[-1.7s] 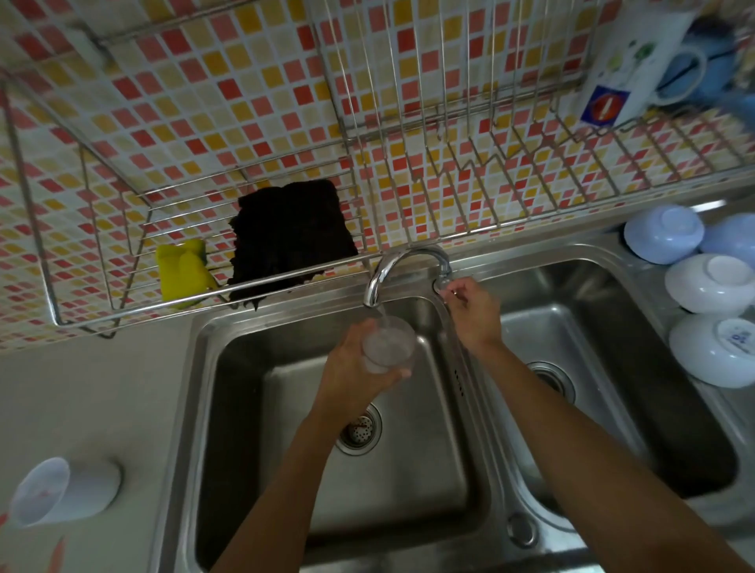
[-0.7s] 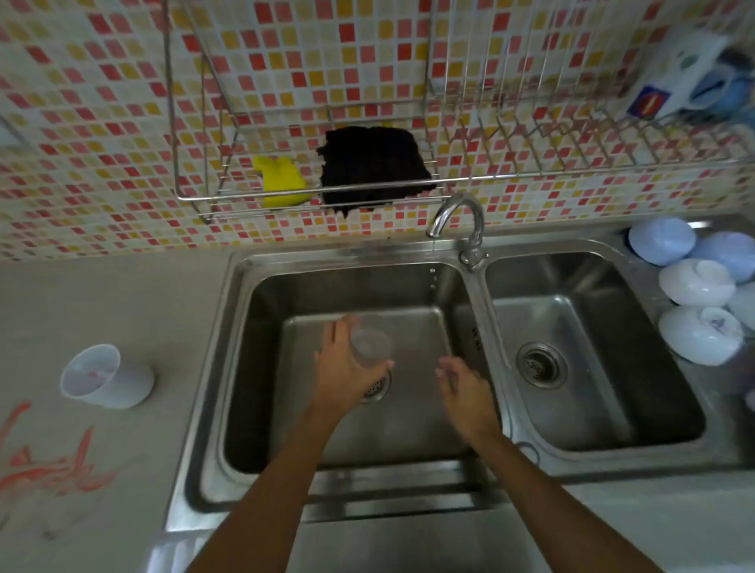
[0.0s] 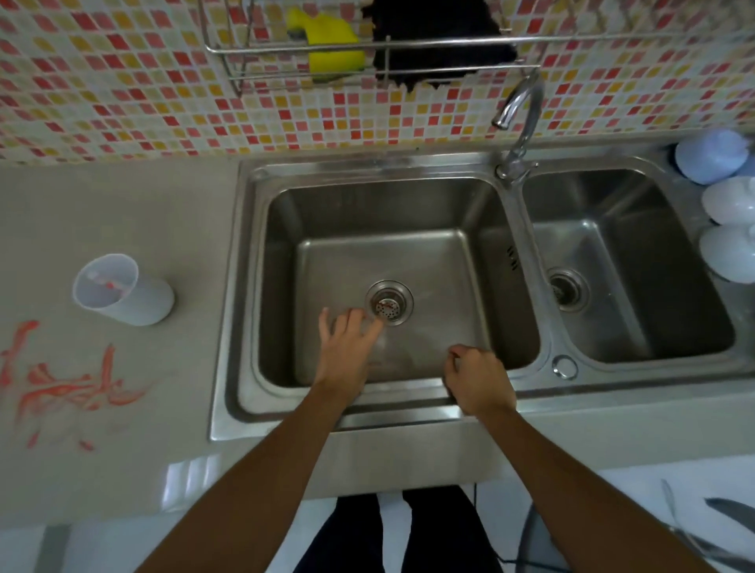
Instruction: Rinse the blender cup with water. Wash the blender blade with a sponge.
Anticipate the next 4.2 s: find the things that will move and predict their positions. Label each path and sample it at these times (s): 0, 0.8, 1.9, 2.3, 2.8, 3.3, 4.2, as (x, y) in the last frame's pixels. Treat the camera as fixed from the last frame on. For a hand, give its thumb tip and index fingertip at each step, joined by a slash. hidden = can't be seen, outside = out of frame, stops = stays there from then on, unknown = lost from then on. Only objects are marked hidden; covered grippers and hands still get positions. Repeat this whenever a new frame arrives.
clear plastic blender cup: (352, 327) (347, 299) (152, 334) stops
small white stick-shaped blade: (108, 285) (108, 285) (108, 285) (108, 285) (107, 278) (69, 235) (271, 135)
yellow and green sponge: (330, 45) (330, 45) (330, 45) (330, 45) (330, 45) (330, 45) outside
left hand: (366, 373)/(378, 323) (344, 340)/(387, 301) (185, 342)/(123, 328) (51, 319)/(42, 303) (98, 307)/(99, 283) (36, 229)/(42, 222) (240, 140)/(243, 129)
right hand: (451, 357)/(451, 365) (450, 357)/(451, 365) (274, 301)/(274, 274) (136, 286)/(145, 241) (90, 307)/(102, 250) (113, 252)/(133, 188) outside

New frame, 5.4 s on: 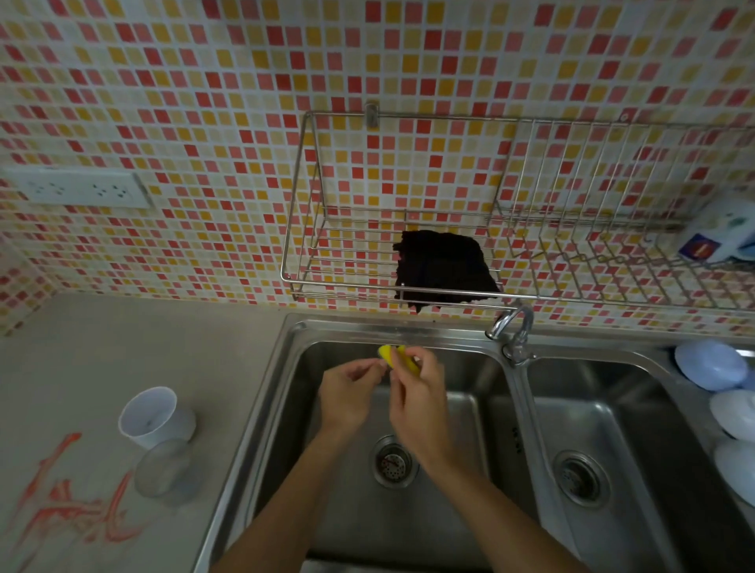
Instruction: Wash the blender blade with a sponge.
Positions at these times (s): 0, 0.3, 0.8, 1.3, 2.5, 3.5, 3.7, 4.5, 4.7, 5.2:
small white stick-shaped blade: (383, 365) (388, 371) (388, 372) (399, 378) (395, 364) (400, 370) (408, 356) (432, 367) (451, 369) (488, 351)
yellow and green sponge: (399, 358) (401, 363) (402, 369) (407, 373) (412, 365) (411, 363) (425, 347) (440, 369) (460, 370) (520, 366)
left hand: (384, 364)/(388, 363) (385, 373)/(390, 369) (388, 373)/(391, 368) (391, 377)/(398, 376) (383, 351)/(390, 367) (402, 375)/(407, 364) (396, 353)/(397, 361) (428, 355)/(434, 371) (439, 354)/(446, 365) (468, 355)/(474, 347)
right hand: (394, 373)/(388, 343) (399, 380)/(393, 349) (399, 387)/(395, 352) (405, 389)/(404, 364) (414, 386)/(410, 350) (418, 379)/(414, 359) (433, 368)/(428, 339) (442, 395)/(446, 358) (467, 395)/(461, 362) (512, 381)/(525, 349)

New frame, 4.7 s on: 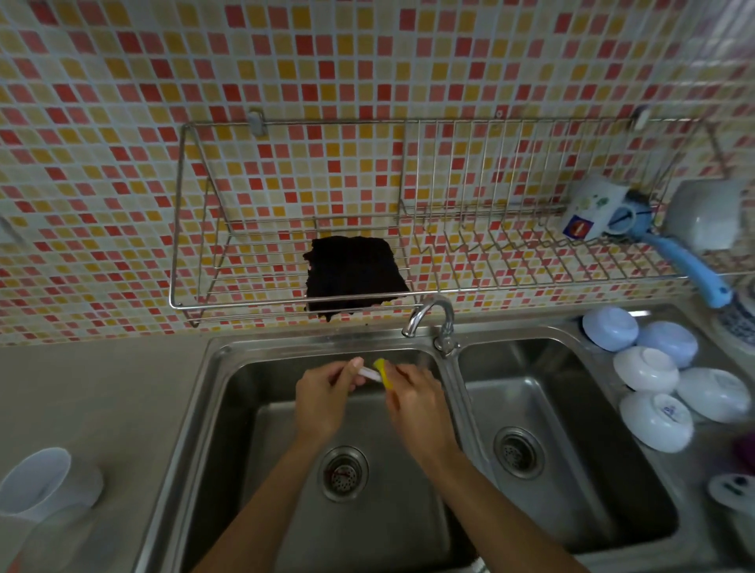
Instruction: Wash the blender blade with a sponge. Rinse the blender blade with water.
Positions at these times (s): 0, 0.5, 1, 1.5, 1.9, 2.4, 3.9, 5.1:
small white stick-shaped blade: (369, 373) (407, 349) (418, 355) (417, 353) (418, 351) (417, 359) (367, 382) (364, 390)
yellow and green sponge: (383, 372) (446, 357) (443, 359) (455, 373) (450, 381) (451, 384) (405, 382) (439, 373)
left hand: (357, 360)/(366, 370) (388, 356)/(393, 347) (417, 354)/(416, 347) (403, 352)/(410, 345) (407, 356)/(409, 349) (408, 345)/(408, 347) (352, 387)/(352, 374) (350, 396)/(349, 387)
right hand: (392, 396)/(383, 364) (440, 373)/(449, 341) (442, 369)/(447, 336) (451, 383)/(454, 347) (447, 390)/(451, 354) (451, 390)/(454, 358) (393, 366)/(391, 347) (437, 338)/(432, 345)

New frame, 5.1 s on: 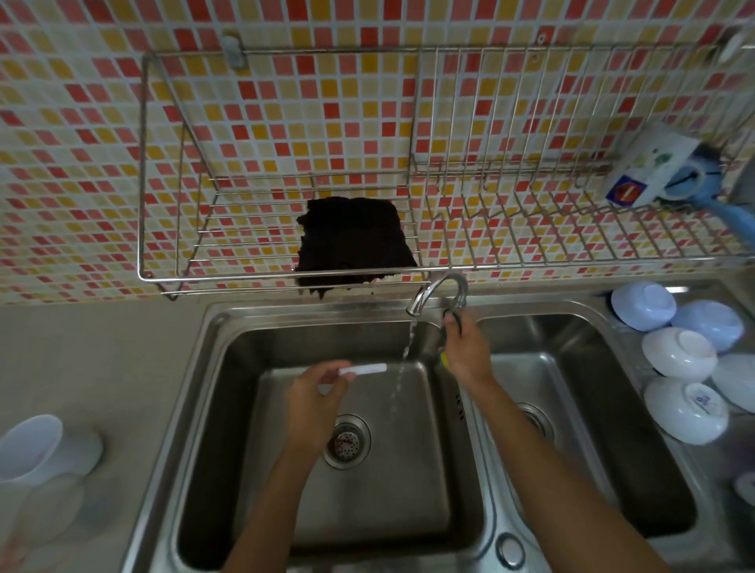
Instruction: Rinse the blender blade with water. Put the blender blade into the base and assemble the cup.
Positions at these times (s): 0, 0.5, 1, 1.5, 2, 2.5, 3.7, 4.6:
clear plastic blender cup: (55, 509) (55, 509) (55, 509) (55, 509) (55, 509) (55, 509) (55, 509) (41, 471)
white blender base: (47, 451) (47, 451) (47, 451) (47, 451) (47, 451) (60, 448) (101, 404) (25, 440)
small white stick-shaped blade: (363, 370) (321, 410) (221, 395) (100, 401) outside outside hidden hidden
yellow and green sponge: (447, 351) (399, 400) (249, 243) stops
left hand: (348, 375)/(348, 366) (312, 415)/(310, 406) (202, 397)/(205, 384) (78, 404)/(80, 391) outside outside/(1, 454) (38, 559)/(21, 493) (78, 482)/(66, 435)
right hand: (447, 314)/(442, 322) (396, 406)/(398, 394) (241, 215)/(255, 202) (241, 235)/(261, 217) (94, 340)/(88, 308) (32, 445)/(48, 404) (74, 447)/(105, 387) (15, 466)/(14, 392)

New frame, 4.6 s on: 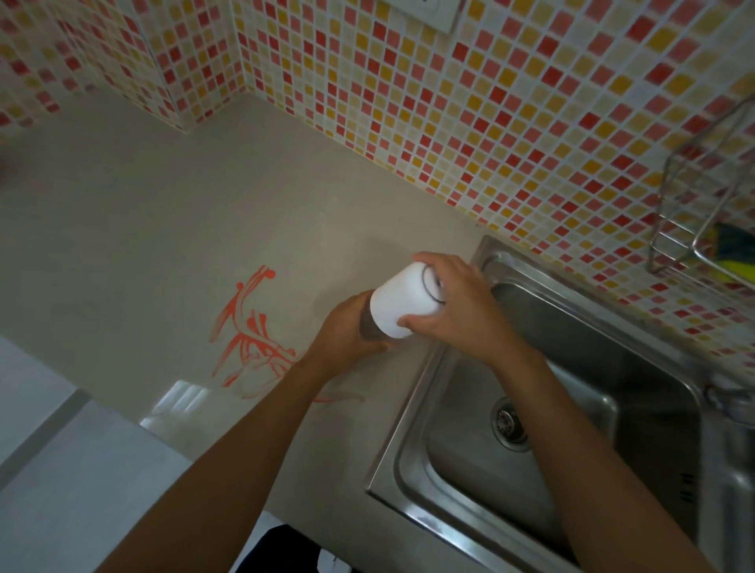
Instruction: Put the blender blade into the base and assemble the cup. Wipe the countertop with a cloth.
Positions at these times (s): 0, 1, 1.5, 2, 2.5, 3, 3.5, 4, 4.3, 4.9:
white blender base: (406, 300) (391, 306) (409, 323) (409, 323) (409, 323) (409, 323) (397, 315) (397, 304) (293, 214) (210, 179)
black cloth: outside outside outside outside (733, 271) outside (407, 376) (379, 410) (285, 361) (352, 276)
left hand: (393, 349)/(385, 298) (388, 348)/(382, 298) (470, 274)/(472, 212) outside outside (754, 337)/outside (413, 347)/(390, 256) (395, 347)/(398, 282) (310, 262)/(290, 184) (234, 224)/(206, 153)
right hand: (399, 321)/(415, 252) (359, 334)/(401, 271) (600, 284)/(619, 253) outside outside outside (419, 417)/(423, 400) (341, 404)/(357, 373) (230, 356)/(237, 325) (299, 254)/(312, 234)

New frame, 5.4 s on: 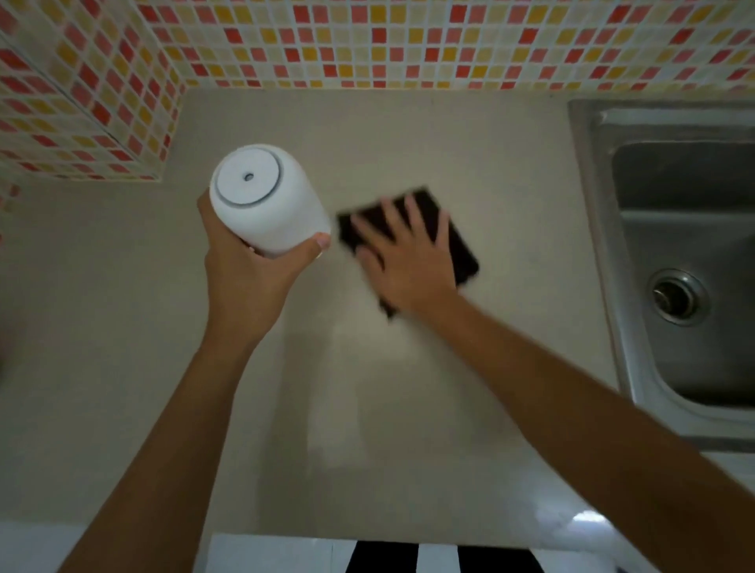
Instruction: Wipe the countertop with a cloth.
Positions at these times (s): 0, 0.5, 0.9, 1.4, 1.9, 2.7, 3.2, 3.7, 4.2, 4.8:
white blender base: (268, 200) (264, 126) (269, 138) (274, 119) (267, 147) (317, 143) (300, 135) (258, 139) (295, 121) (385, 176)
black cloth: (407, 246) (401, 383) (395, 181) (395, 156) (443, 130) (450, 244) (509, 233) (387, 125) (457, 225) (526, 350)
left hand: (325, 238)/(237, 175) (324, 169)/(230, 105) (323, 172)/(239, 113) (328, 153)/(245, 102) (325, 189)/(238, 120) (366, 174)/(284, 117) (346, 169)/(271, 110) (308, 173)/(234, 116) (343, 159)/(267, 99) (423, 218)/(356, 152)
right hand: (366, 248)/(361, 216) (349, 404)/(342, 354) (357, 181)/(364, 150) (360, 164)/(358, 139) (409, 120)/(421, 91) (410, 251)/(413, 211) (465, 234)/(471, 196) (351, 121)/(353, 96) (418, 240)/(408, 211) (483, 376)/(468, 332)

